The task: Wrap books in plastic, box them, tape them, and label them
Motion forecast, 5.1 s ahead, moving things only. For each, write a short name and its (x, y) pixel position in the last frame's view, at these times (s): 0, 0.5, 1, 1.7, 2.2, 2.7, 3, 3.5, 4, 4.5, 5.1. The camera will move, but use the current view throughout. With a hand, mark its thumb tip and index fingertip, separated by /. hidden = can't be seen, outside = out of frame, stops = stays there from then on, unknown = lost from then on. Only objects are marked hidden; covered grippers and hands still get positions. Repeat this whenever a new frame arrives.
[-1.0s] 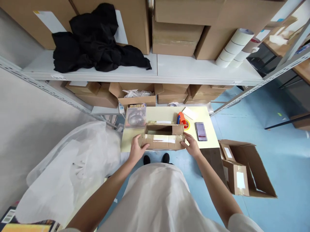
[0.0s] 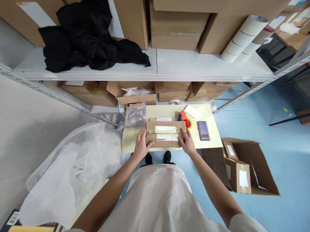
small cardboard box with white labels: (165, 134) (167, 133) (167, 133) (167, 134) (164, 140) (164, 140) (164, 140) (164, 140) (164, 136) (168, 136) (175, 132)
blue and orange tape dispenser: (185, 119) (185, 119) (187, 119) (191, 118) (175, 128) (177, 129) (175, 129) (180, 130) (179, 130) (183, 131) (200, 133)
left hand: (153, 141)/(147, 130) (166, 148)/(163, 129) (166, 148)/(161, 131) (165, 150)/(162, 132) (160, 127)/(161, 127) (162, 125)/(162, 127) (162, 127)/(162, 127) (140, 132)/(138, 133) (149, 137)/(143, 124) (157, 150)/(160, 124) (163, 152)/(164, 126)
right hand: (180, 137)/(182, 129) (186, 133)/(185, 128) unknown

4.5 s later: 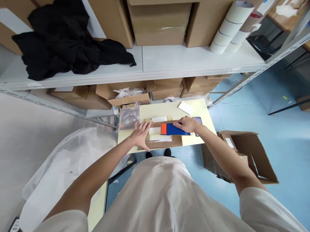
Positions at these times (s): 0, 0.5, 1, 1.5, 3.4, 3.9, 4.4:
small cardboard box with white labels: (158, 135) (165, 131) (164, 131) (163, 131) hidden (156, 133) (160, 132)
blue and orange tape dispenser: (174, 129) (193, 130) (197, 131) (203, 126) (185, 128) stops
left hand: (150, 150)/(152, 123) (157, 151)/(157, 125) unknown
right hand: (173, 124)/(178, 127) (191, 125)/(196, 130) (197, 127)/(200, 132) (185, 131)/(186, 130) unknown

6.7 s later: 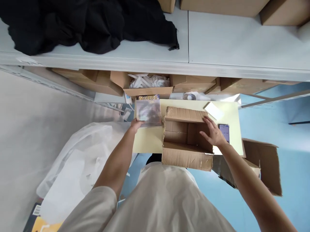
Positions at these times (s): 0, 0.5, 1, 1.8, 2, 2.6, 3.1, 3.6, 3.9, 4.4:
small cardboard box with white labels: (187, 137) (185, 136) (183, 139) (183, 145) (185, 145) (188, 145) (189, 143) (189, 135) (189, 138) (184, 132)
plastic-wrapped book: (148, 110) (143, 120) (292, 197) (225, 167) (218, 165) (253, 212) (253, 212) (253, 212) hidden hidden
left hand: (146, 121)/(142, 119) (132, 129)/(128, 124) (187, 136)/(181, 125) (176, 136)/(178, 131) (178, 139)/(179, 133) (172, 173)/(162, 140) (166, 155)/(171, 130) (174, 153)/(163, 124) (173, 148)/(156, 125) (168, 150)/(167, 127)
right hand: (201, 132)/(204, 118) (200, 131)/(203, 117) (213, 126)/(205, 118) (207, 125)/(203, 117) (207, 125)/(202, 117) (225, 137)/(224, 125) (215, 143)/(216, 128) (219, 142)/(215, 127) (215, 140)/(216, 119) (204, 148)/(205, 125)

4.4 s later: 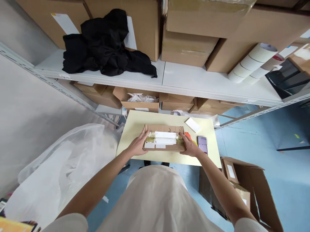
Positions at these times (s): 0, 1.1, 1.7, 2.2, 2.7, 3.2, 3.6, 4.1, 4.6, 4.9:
small cardboard box with white labels: (165, 138) (163, 135) (160, 137) (160, 137) (160, 137) (158, 134) (160, 134) (162, 133) stops
blue and orange tape dispenser: (188, 137) (193, 130) (167, 129) (160, 126) (176, 131) (176, 132) (176, 132) (191, 135) (192, 136) (194, 137)
left hand: (148, 151)/(149, 130) (154, 148)/(153, 132) (152, 133)/(151, 126) (147, 124)/(146, 129) (138, 132)/(137, 136) (140, 129)/(141, 128) (149, 148)/(155, 123) (148, 148)/(154, 126) (166, 150)/(171, 127) (165, 148)/(171, 127)
right hand: (180, 153)/(180, 132) (197, 135)/(195, 139) (173, 124)/(180, 130) (165, 122)/(175, 127) (179, 126)/(188, 132) (180, 128)/(188, 134) (179, 129)/(189, 134) (195, 132)/(203, 137) (194, 133)/(202, 138) (198, 134)/(206, 138)

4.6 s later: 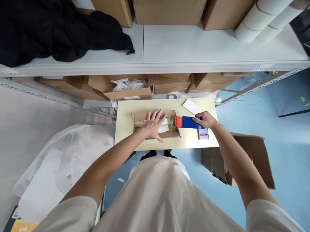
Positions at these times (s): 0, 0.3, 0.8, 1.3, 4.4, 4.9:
small cardboard box with white labels: (156, 124) (156, 125) (156, 125) (164, 125) (150, 126) (149, 127)
blue and orange tape dispenser: (189, 122) (192, 123) (193, 122) (201, 122) (179, 133) (179, 133)
left hand: (162, 141)/(166, 114) (161, 139)/(165, 114) (175, 141)/(172, 116) (180, 138)/(182, 117) (136, 139)/(135, 131) (134, 122)/(130, 131)
right hand: (192, 118)/(201, 122) (196, 119)/(206, 122) (193, 118)/(200, 122) (201, 120)/(205, 125) (167, 141)/(168, 130) unknown

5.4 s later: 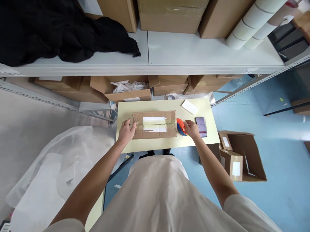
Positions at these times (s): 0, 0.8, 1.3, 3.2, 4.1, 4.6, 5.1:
small cardboard box with white labels: (155, 124) (154, 126) (157, 126) (161, 117) (171, 126) (166, 126) (160, 129)
blue and orange tape dispenser: (182, 127) (184, 121) hidden (197, 120) (207, 123) (209, 133) (196, 140)
left hand: (136, 124)/(133, 120) (154, 136)/(152, 126) (190, 110)/(187, 112) (165, 103)/(160, 107) (193, 119)/(190, 116) (183, 116)/(180, 116) (176, 120)/(174, 121)
right hand: (182, 123)/(182, 125) (188, 124)/(190, 127) unknown

